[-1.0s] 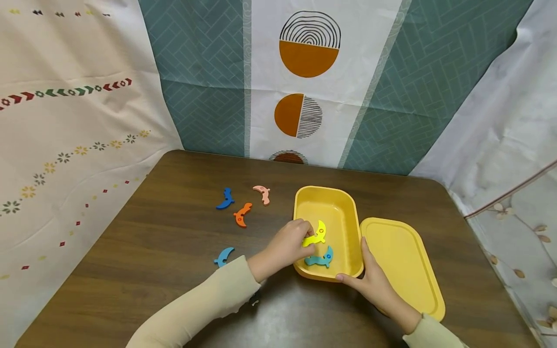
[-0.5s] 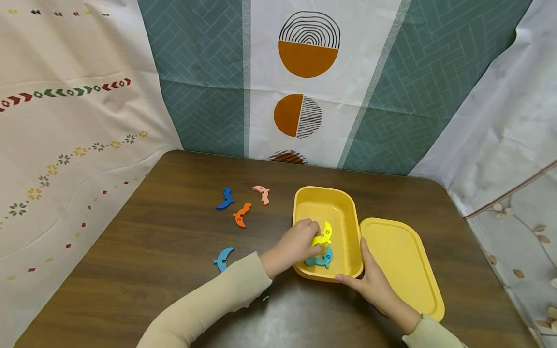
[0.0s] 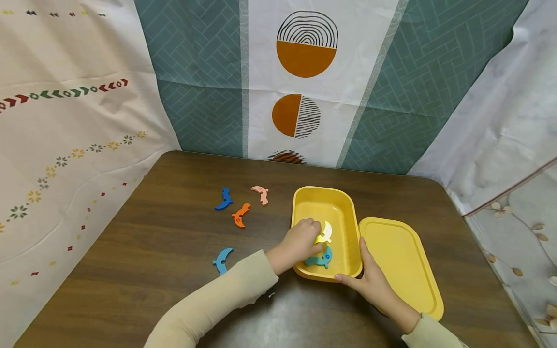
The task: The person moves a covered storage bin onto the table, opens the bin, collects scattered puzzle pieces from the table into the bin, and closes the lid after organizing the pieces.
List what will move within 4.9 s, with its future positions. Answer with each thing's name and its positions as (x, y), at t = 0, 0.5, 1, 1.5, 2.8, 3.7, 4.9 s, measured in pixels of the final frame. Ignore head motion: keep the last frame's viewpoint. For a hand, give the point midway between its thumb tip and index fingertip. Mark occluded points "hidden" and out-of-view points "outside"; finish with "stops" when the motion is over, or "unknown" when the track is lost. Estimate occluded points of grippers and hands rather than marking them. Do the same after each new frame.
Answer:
yellow toy knife piece: (325, 236) (321, 238) (322, 240) (321, 242) (315, 244) stops
left hand: (316, 243) (315, 244) (315, 248) (312, 249) (304, 209) (280, 195) (261, 194)

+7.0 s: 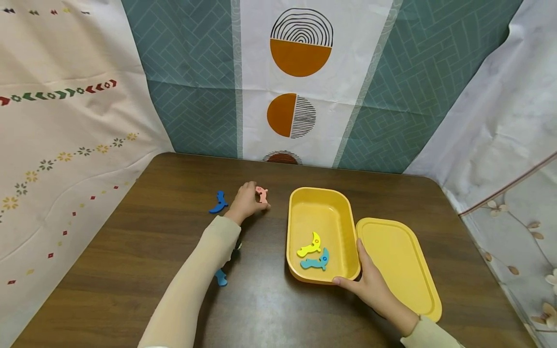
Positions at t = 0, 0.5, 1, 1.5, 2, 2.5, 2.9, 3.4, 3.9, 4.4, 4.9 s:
pink toy knife piece: (263, 193) (265, 189) (272, 185) (285, 184) (298, 188) (307, 193) (318, 195) (325, 204) (330, 213) (333, 220) (330, 224)
left hand: (260, 194) (262, 189) (270, 187) (283, 187) (295, 191) (305, 195) (315, 198) (322, 208) (327, 218) (331, 224) (329, 226)

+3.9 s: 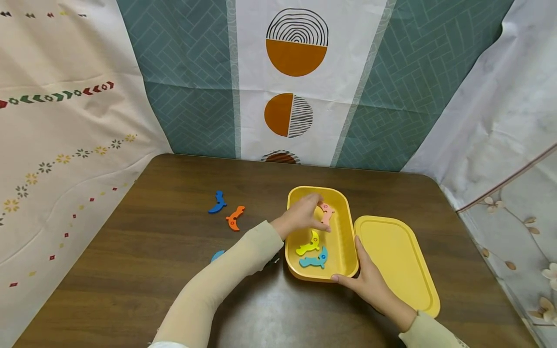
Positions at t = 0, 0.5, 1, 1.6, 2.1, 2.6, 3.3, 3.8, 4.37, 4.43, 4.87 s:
pink toy knife piece: (327, 212) (330, 218) (328, 222) (327, 227) stops
left hand: (325, 216) (329, 222) (327, 224) (325, 227) (327, 219) (328, 214) (310, 202) (298, 199) (283, 197) (281, 198) (270, 201)

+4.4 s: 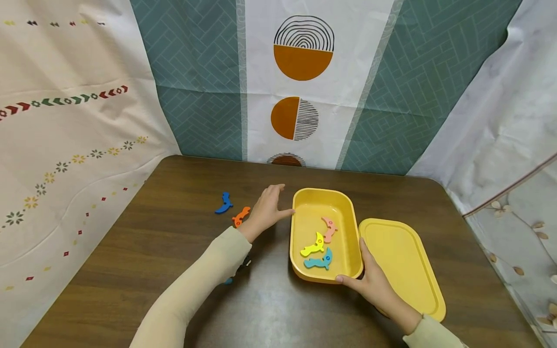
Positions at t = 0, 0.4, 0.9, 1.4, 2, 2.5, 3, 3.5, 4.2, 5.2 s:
orange toy knife piece: (240, 216) (240, 216) (240, 216) (240, 216) (240, 216) (243, 214) (244, 214) (244, 215) (246, 217) (260, 206)
left hand: (287, 199) (276, 202) (266, 204) (254, 206) (243, 214) (242, 215) (242, 217) (241, 217) (243, 219) (258, 208)

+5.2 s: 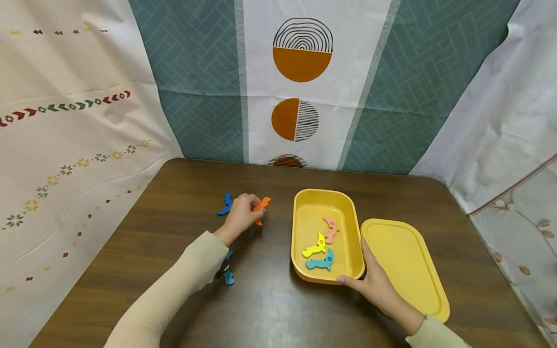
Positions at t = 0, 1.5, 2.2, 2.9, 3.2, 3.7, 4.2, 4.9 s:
orange toy knife piece: (260, 207) (295, 202) (309, 208) (316, 217) (317, 222) (317, 226) stops
left hand: (259, 209) (295, 203) (310, 211) (315, 221) (315, 226) stops

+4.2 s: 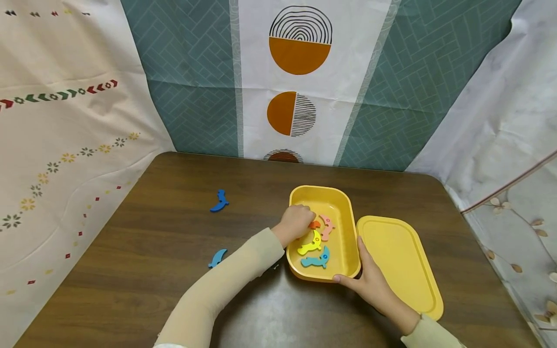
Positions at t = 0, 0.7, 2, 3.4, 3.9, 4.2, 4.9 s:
left hand: (307, 226) (310, 224) (298, 210) (262, 233) (245, 243) (236, 246) (220, 259)

